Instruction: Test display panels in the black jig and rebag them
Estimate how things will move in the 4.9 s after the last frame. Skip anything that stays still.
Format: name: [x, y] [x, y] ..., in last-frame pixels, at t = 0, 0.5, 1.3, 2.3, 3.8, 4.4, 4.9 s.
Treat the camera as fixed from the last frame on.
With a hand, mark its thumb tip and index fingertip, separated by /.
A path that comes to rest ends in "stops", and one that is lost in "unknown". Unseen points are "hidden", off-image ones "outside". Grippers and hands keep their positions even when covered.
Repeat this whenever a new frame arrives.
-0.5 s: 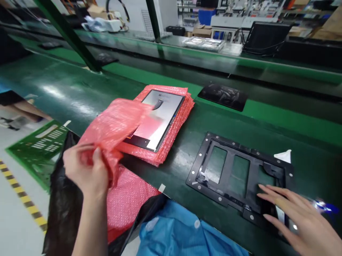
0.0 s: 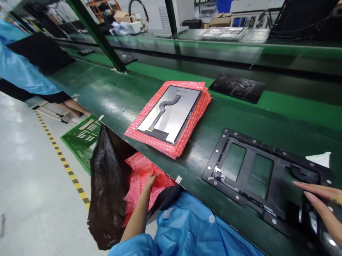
display panel with flex cable: [170, 114] [172, 114] hidden [221, 156] [299, 196] [293, 198] [292, 190]
pink bubble wrap bag: [143, 144] [151, 166] stops

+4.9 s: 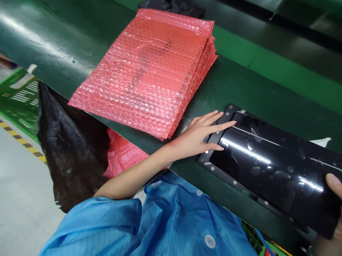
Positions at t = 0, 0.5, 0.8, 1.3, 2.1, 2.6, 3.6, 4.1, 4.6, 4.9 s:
display panel with flex cable: [278, 171] [280, 168] [276, 165] [272, 164] [300, 165] outside outside hidden hidden outside
left hand: [224, 152]/[235, 125] [221, 149]/[233, 136] [223, 152]/[232, 136] [221, 151]/[228, 134] [284, 172]/[287, 157] [288, 140]/[304, 128] [253, 66]/[231, 87] [289, 98]/[266, 104] [249, 61]/[251, 67] [255, 89]/[260, 102]
right hand: [323, 176]/[329, 160] [325, 180]/[335, 165] [320, 176]/[323, 170] [314, 157]/[319, 181] [307, 145]/[321, 162] outside/[321, 163] [327, 162]/[293, 161] outside/[327, 157] outside/[320, 56] [261, 27]/[259, 35]

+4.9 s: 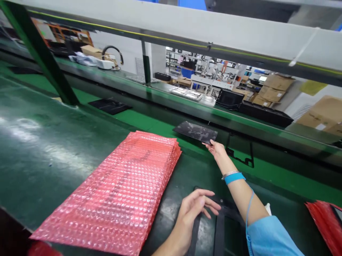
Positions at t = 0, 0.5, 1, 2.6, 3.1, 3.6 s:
display panel with flex cable: [197, 132] [186, 143] stops
display panel with flex cable: hidden hidden hidden [147, 173] [148, 173] [138, 203]
thin black bezel frame: [240, 150] [241, 149] [241, 226] [242, 250] stops
left hand: [207, 195]/[215, 196] [213, 202]/[220, 207] [167, 200]/[182, 181] [127, 176]/[121, 169] [141, 165]/[127, 162] [132, 202]/[117, 190]
right hand: [207, 137]/[208, 138] [228, 151]/[233, 149] outside unknown

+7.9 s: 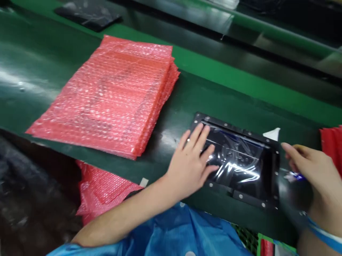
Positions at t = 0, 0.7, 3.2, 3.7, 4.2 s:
display panel with flex cable: [235, 160] [261, 164] outside [268, 46] [255, 40]
thin black bezel frame: hidden [327, 88] [327, 88] [327, 88] [309, 85]
left hand: [218, 168]/[216, 150] [254, 164]/[252, 149] unknown
right hand: [281, 143]/[288, 162] [275, 138]/[275, 149] [312, 113]/[289, 122] [270, 72]/[268, 75] [281, 95]/[289, 93]

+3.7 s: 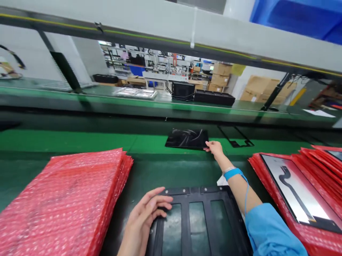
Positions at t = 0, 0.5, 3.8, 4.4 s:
display panel with flex cable: [187, 139] [112, 145] stops
display panel with flex cable: hidden hidden outside [189, 242]
thin black bezel frame: [235, 136] [230, 135] [230, 214] [230, 214]
left hand: [161, 196]/[164, 189] [160, 196]/[167, 195] outside outside/[151, 255]
right hand: [204, 138]/[205, 138] [222, 144]/[226, 141] unknown

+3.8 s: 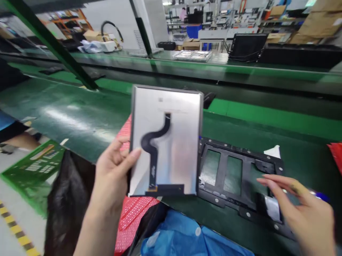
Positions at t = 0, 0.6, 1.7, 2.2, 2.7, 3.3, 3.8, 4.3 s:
display panel with flex cable: [166, 141] [222, 165] [233, 163] [275, 172] [245, 181] [247, 183] [249, 183] [239, 175]
left hand: [145, 150]/[132, 142] [207, 167]/[194, 159] [227, 160]/[228, 147] [193, 151]/[195, 142] [205, 173]/[203, 145] [203, 170]/[210, 157] [203, 170]/[209, 158] [202, 165]/[208, 158]

